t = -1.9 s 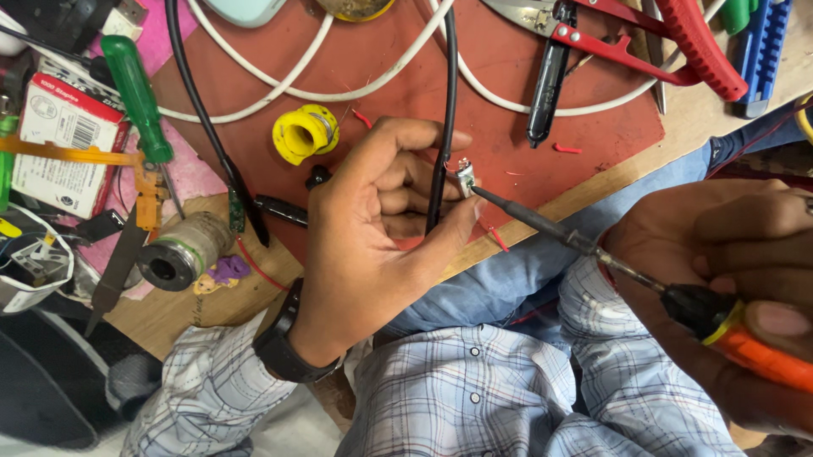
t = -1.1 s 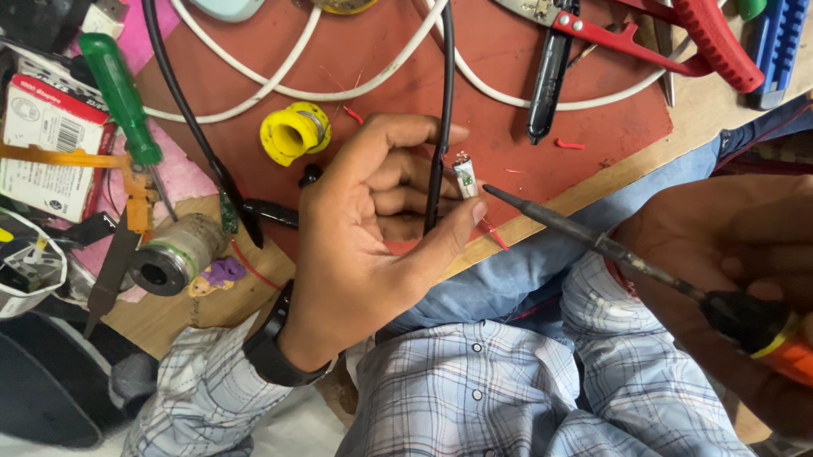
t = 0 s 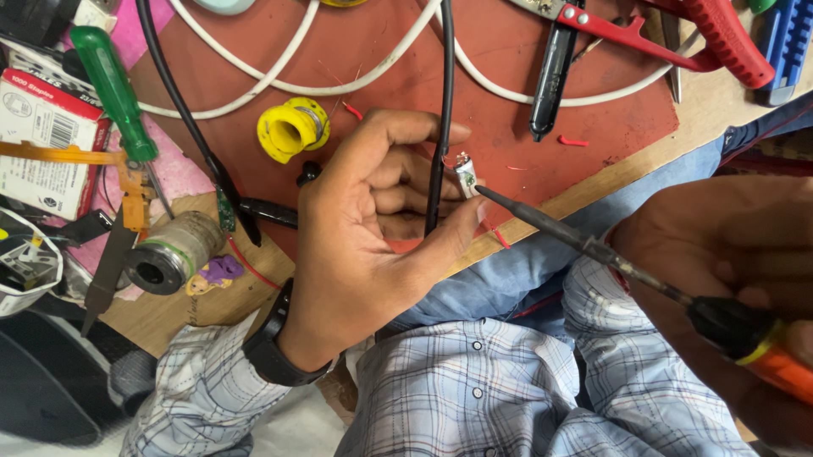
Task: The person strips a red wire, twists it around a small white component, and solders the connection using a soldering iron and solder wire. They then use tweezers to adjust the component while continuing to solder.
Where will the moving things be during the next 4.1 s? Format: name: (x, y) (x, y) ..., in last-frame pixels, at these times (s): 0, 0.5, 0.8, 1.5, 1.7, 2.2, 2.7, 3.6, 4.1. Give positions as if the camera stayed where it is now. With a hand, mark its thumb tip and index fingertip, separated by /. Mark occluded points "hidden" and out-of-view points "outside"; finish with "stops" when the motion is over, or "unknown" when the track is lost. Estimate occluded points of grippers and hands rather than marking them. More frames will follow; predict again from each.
orange and yellow soldering iron: (711, 314) (696, 246) (690, 259) (687, 260) (687, 258) (708, 212) (762, 276) outside outside
metal tweezers: (672, 53) (672, 53) (672, 53) (672, 53) (672, 53) (672, 53) (672, 53) (695, 106) (707, 133)
small white component: (466, 178) (466, 175) (463, 177) (465, 179) (457, 189) (466, 189) (479, 172) (478, 222) (462, 228)
black neckband cable: (447, 84) (449, 81) (448, 81) (450, 80) (449, 81) (452, 79) (461, 77) (461, 107) (446, 117)
left hand: (479, 213)/(454, 136) (479, 209)/(454, 136) (477, 207)/(456, 134) (489, 209)/(460, 129) (489, 216)/(459, 126) (489, 227)/(459, 132) (471, 217)/(435, 102) (464, 274)/(466, 250) (431, 287)/(421, 272)
right hand: (773, 369)/(806, 350) (772, 333)/outside (772, 338)/(806, 339) (768, 341)/(777, 317) (775, 340)/(777, 310) outside/(794, 277) (761, 322)/(701, 233) (709, 146)/outside (736, 186)/outside

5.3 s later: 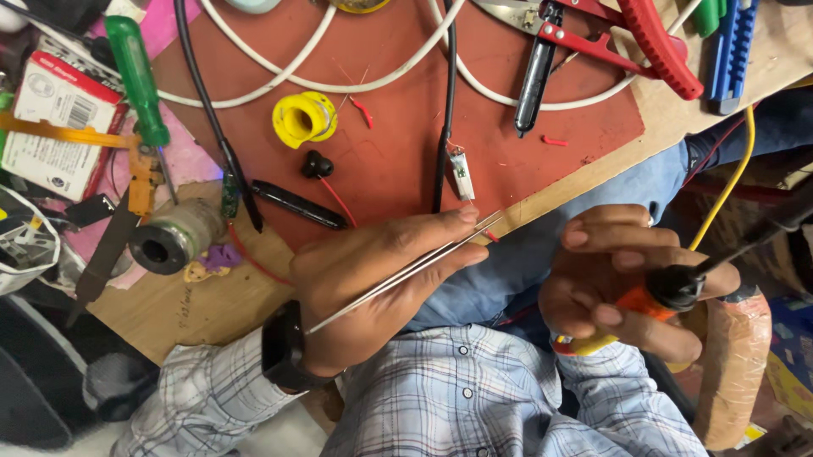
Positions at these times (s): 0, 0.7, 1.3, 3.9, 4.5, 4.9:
orange and yellow soldering iron: (673, 287) (692, 279) (675, 266) (646, 161) outside outside
metal tweezers: (404, 273) (417, 263) (364, 232) (356, 188) (348, 187) (346, 192)
left hand: (472, 255)/(462, 207) (484, 241)/(471, 202) (443, 203)/(423, 181) (442, 170)/(418, 139) (424, 175)/(396, 149) (426, 176)/(399, 149)
right hand: (549, 291)/(597, 295) (573, 298)/(619, 289) (571, 301)/(637, 288) (805, 216)/(789, 167) (563, 68)/(604, 25) (578, 91)/(618, 50)

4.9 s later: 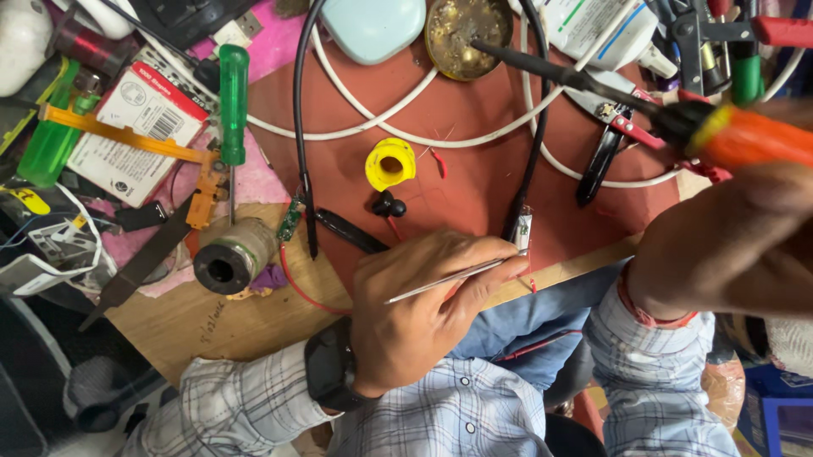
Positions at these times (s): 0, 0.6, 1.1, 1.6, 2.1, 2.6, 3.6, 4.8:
orange and yellow soldering iron: (680, 123) (648, 231) (625, 235) (619, 231) (660, 251) (656, 259) (616, 203) (629, 240)
right hand: (657, 212)/(686, 177) (717, 290)/(719, 231) (646, 289)/(669, 211) (641, 259)/(690, 209) (728, 271)/(745, 249) (747, 281)/(724, 246) (633, 246)/(646, 147) (591, 245)/(735, 284)

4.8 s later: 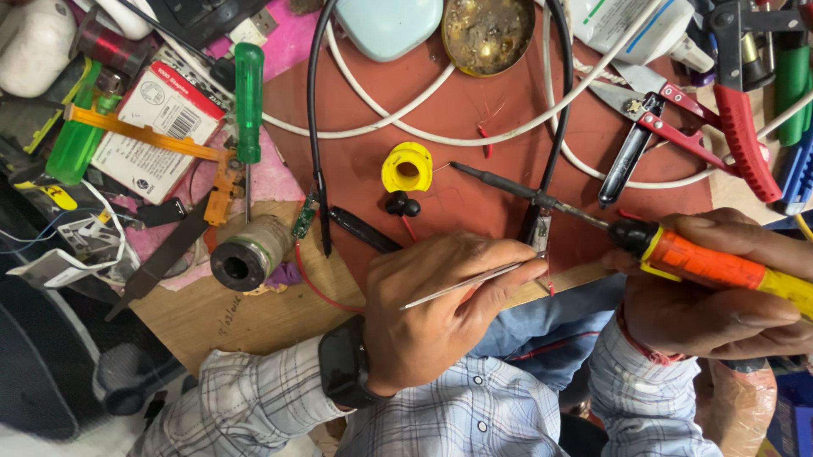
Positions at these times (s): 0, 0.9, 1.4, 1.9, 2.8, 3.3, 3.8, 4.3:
orange and yellow soldering iron: (654, 246) (652, 248) (653, 247) (653, 249) (666, 255) (687, 225) (661, 215) (661, 214)
right hand: (613, 249)/(772, 300) (597, 264)/(772, 291) (605, 254)/(767, 290) (598, 261)/(780, 292) (651, 260)/(797, 268) (765, 272)/(746, 232) (771, 235)/(699, 214) (763, 234)/(694, 217)

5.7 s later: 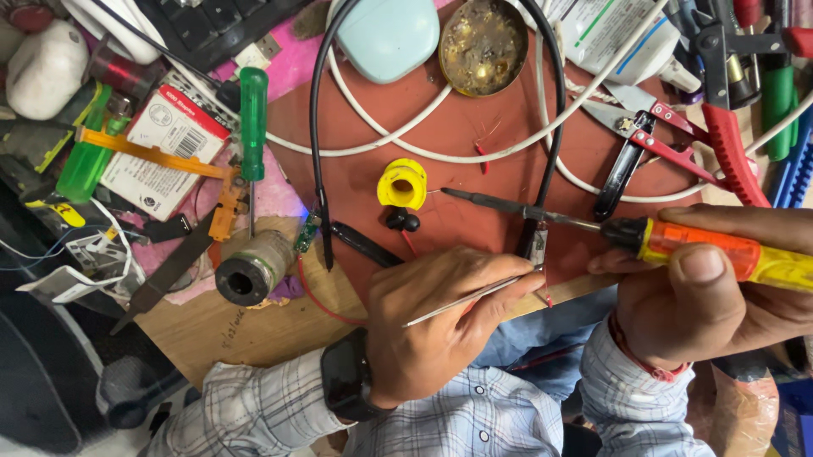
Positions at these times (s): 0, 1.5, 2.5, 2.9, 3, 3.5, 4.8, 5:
orange and yellow soldering iron: (648, 239) (725, 285) (718, 276) (718, 276) (720, 277) (725, 278) (730, 282) (729, 283)
metal tweezers: (471, 297) (472, 306) (476, 310) (476, 309) (476, 310) (477, 312) (497, 332) (502, 335)
left hand: (536, 284)/(518, 263) (543, 290)/(534, 267) (542, 296)/(536, 268) (541, 297)/(535, 269) (542, 296)/(536, 268) (545, 298)/(537, 271) (565, 320)/(566, 284) (570, 320)/(570, 287)
right hand: (735, 244)/(694, 219) outside/(751, 267) outside/(739, 275) outside/(736, 278) outside/(742, 274) outside/(746, 272) outside/(732, 280) outside/(723, 289)

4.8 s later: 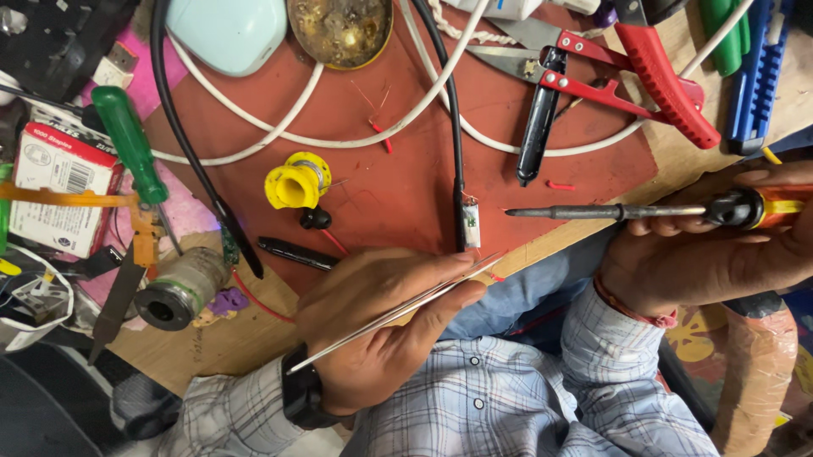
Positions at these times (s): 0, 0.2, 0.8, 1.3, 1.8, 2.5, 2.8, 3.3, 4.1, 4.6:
orange and yellow soldering iron: (705, 209) (704, 210) (700, 211) (689, 224) (654, 258) (675, 276) (674, 274) (678, 278) (684, 284) (686, 285)
metal tweezers: (395, 314) (401, 315) (374, 294) (362, 270) (359, 268) (360, 266) (361, 265) (359, 266) (357, 261) (355, 258)
left hand: (477, 288)/(460, 251) (482, 287)/(464, 253) (457, 265)/(437, 242) (444, 246)/(426, 226) (439, 242)/(419, 220) (437, 239)/(418, 220) (437, 239)/(420, 220) (438, 238)/(420, 218) (436, 234)/(417, 218) (436, 231)/(417, 216)
right hand: (807, 243)/(707, 207) (806, 245)/(697, 218) outside/(729, 192) (812, 263)/(764, 198) outside outside outside (812, 305)/(811, 268) (800, 299)/(798, 280) (795, 289)/(793, 278)

